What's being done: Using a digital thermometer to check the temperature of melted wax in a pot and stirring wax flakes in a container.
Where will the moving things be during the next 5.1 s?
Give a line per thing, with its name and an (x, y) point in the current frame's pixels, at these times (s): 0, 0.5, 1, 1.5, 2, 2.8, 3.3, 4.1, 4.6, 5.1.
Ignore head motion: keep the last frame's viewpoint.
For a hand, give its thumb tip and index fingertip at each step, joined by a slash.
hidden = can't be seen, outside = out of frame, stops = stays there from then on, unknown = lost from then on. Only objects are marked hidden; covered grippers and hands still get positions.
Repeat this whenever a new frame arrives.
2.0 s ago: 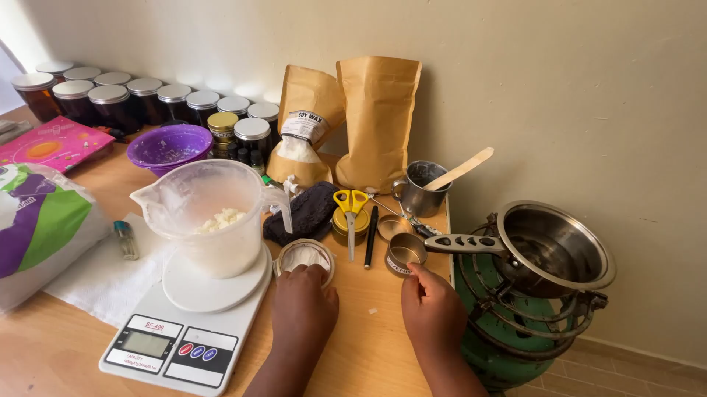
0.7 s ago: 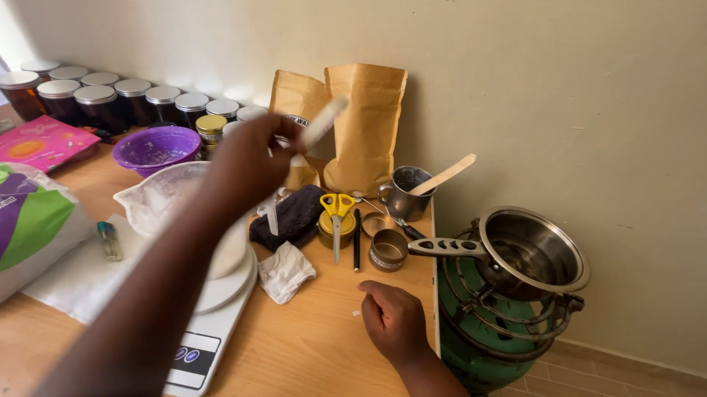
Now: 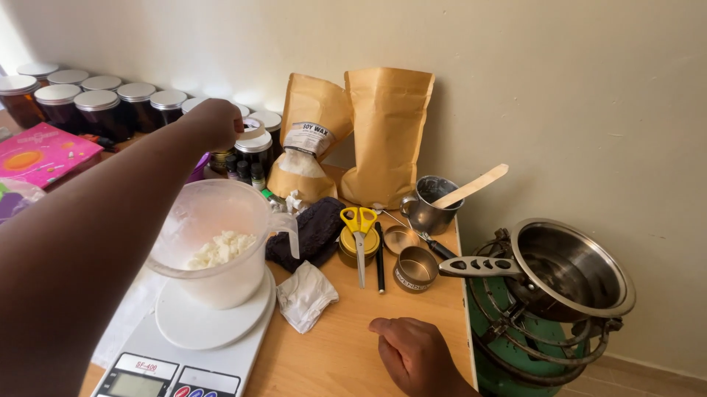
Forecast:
steel saucepan: (568, 271) (568, 271) (568, 271) (568, 271) (568, 271) (571, 273) (550, 297) (471, 334) (443, 331) (443, 338)
left hand: (225, 136)/(240, 137) (250, 125)/(259, 120) (431, 265)/(430, 265) (393, 299)/(392, 294) (423, 313)/(425, 322) (419, 310)/(421, 319) (370, 297)/(395, 314) (312, 279)/(338, 286) (299, 271)/(322, 272) (256, 333)/(298, 293)
right hand: (382, 335)/(370, 328) (385, 329)/(373, 321) (393, 331)/(381, 322) (435, 313)/(417, 306) (500, 302)/(501, 295) (501, 256)/(499, 270) (471, 311)/(475, 326) (375, 394)/outside (334, 359)/(299, 369) (471, 331)/(420, 342)

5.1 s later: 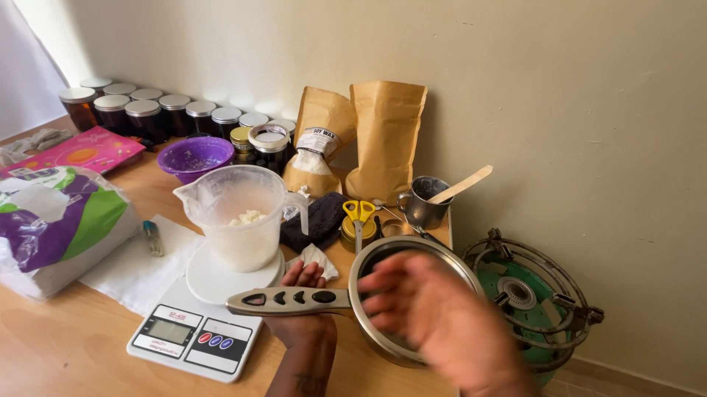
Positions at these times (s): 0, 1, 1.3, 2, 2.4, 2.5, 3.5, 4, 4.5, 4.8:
digital probe thermometer: (425, 234) (443, 238) (470, 229) (530, 222) (506, 231) (516, 232) (510, 256) (496, 258) (491, 250) (487, 261)
left hand: (262, 294)/(298, 265) (285, 272)/(321, 272) (311, 266)/(337, 274) (309, 254)/(333, 265) (327, 244)/(342, 257) (331, 243)/(347, 261) (330, 244)/(326, 273) stops
right hand: (418, 264)/(381, 274) (448, 253)/(455, 245) (482, 240)/(487, 223) (561, 209)/(559, 200) (531, 210)/(530, 215) (537, 204)/(540, 219) (523, 240)/(519, 229) (515, 245)/(505, 231) (505, 238)/(507, 227) (505, 251)/(498, 235)

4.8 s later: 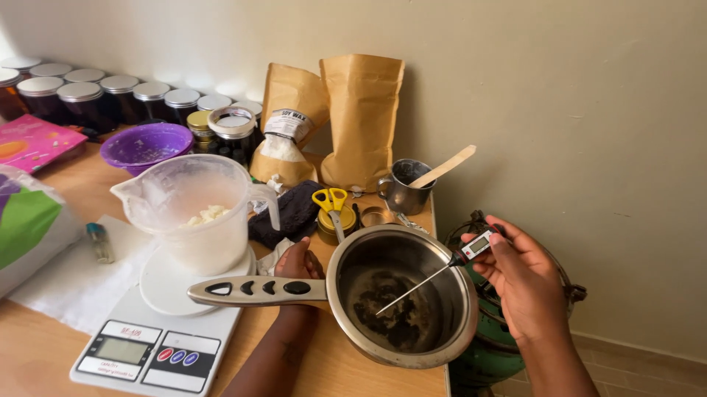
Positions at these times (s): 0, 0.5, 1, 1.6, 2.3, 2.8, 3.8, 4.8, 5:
digital probe thermometer: (475, 247) (460, 249) (455, 249) (455, 250) (456, 251) (460, 251) (458, 256) stops
left hand: (307, 239)/(306, 268) (310, 239)/(306, 268) (310, 238)/(306, 267) (306, 238)/(303, 268) (305, 239)/(304, 266) (305, 239)/(302, 267) (305, 239)/(304, 268) (296, 237)/(314, 218) (322, 240)/(339, 216)
right hand: (496, 237)/(487, 219) (478, 239)/(472, 220) (471, 242)/(465, 222) (472, 244)/(466, 223) (475, 245)/(469, 224) (480, 248)/(473, 227) (474, 250)/(469, 230) stops

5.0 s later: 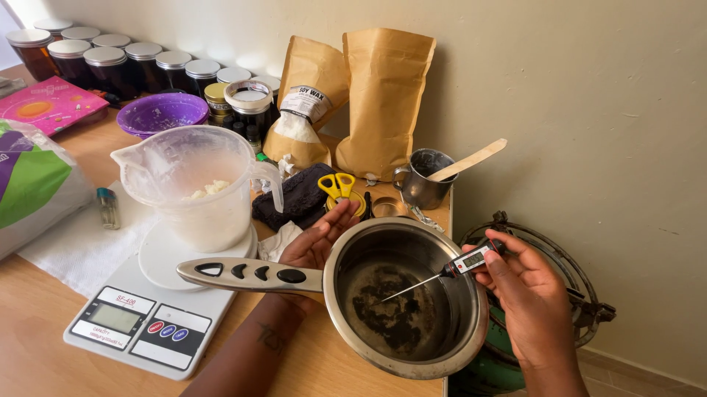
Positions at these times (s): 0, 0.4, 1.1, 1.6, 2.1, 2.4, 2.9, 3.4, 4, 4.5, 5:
digital probe thermometer: (470, 261) (468, 261) (470, 260) (469, 261) (469, 261) (468, 261) (467, 263) (467, 263) (478, 259) (523, 257) (538, 255)
left hand: (325, 227)/(347, 202) (328, 237)/(361, 215) (327, 244)/(362, 215) (326, 243)/(362, 216) (326, 244)/(362, 216) (325, 244)/(361, 216) (325, 244)/(362, 215) (325, 245)/(362, 216) (323, 244)/(360, 217) (312, 236)/(350, 212) (310, 236)/(347, 212)
right hand: (491, 256)/(486, 234) (490, 255)/(488, 235) (490, 255)/(488, 235) (490, 257)/(487, 235) (490, 257)/(487, 235) (489, 257)/(486, 235) (488, 259)/(486, 235) (489, 260)/(486, 235) (504, 257)/(501, 236) (548, 252)/(546, 233) (561, 254)/(556, 240)

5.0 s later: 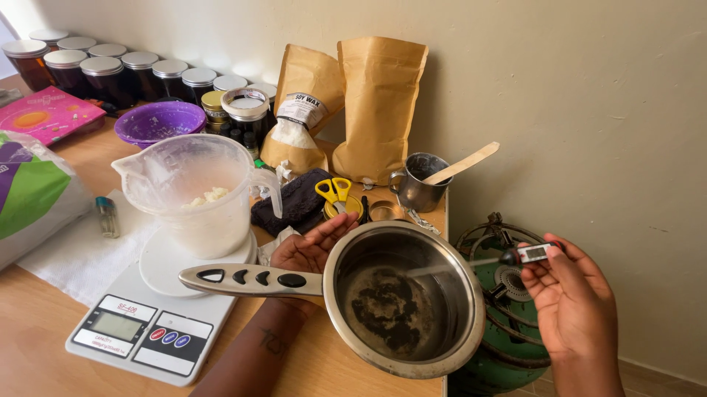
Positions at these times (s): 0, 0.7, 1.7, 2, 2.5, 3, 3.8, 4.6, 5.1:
digital probe thermometer: (530, 254) (422, 216) (416, 215) stops
clear plastic measuring jug of wax flakes: (194, 196) (194, 196) (194, 196) (186, 195) (275, 107) (398, 247) (393, 264) (401, 273) (386, 281)
left hand: (308, 240)/(344, 215) (307, 242)/(341, 217) (292, 228)/(323, 210) (299, 228)/(320, 219) (294, 226)/(325, 209) (283, 255)/(304, 237) (348, 375)/(325, 348) (361, 333)/(341, 307) (309, 318)/(301, 295)
right hand: (552, 253)/(547, 239) (442, 217)/(448, 223) (343, 164)/(349, 154) (249, 195)/(250, 180) (357, 134)/(372, 118) (484, 264)/(473, 255) (426, 293)/(442, 287) (371, 329)/(366, 302) (437, 337)/(430, 320)

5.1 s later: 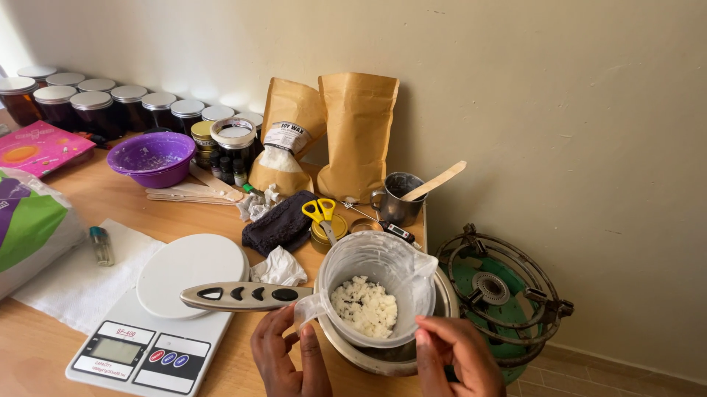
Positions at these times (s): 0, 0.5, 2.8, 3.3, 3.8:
wooden stirring stick: (215, 183) (215, 183) (229, 189) (236, 175) (273, 132)
left hand: (307, 328)/(297, 308) (308, 333)/(293, 317) (207, 185)/(226, 178) (225, 174)/(224, 175) (272, 130)/(260, 137)
right hand: (419, 335)/(413, 321) (438, 326)/(437, 315) unknown

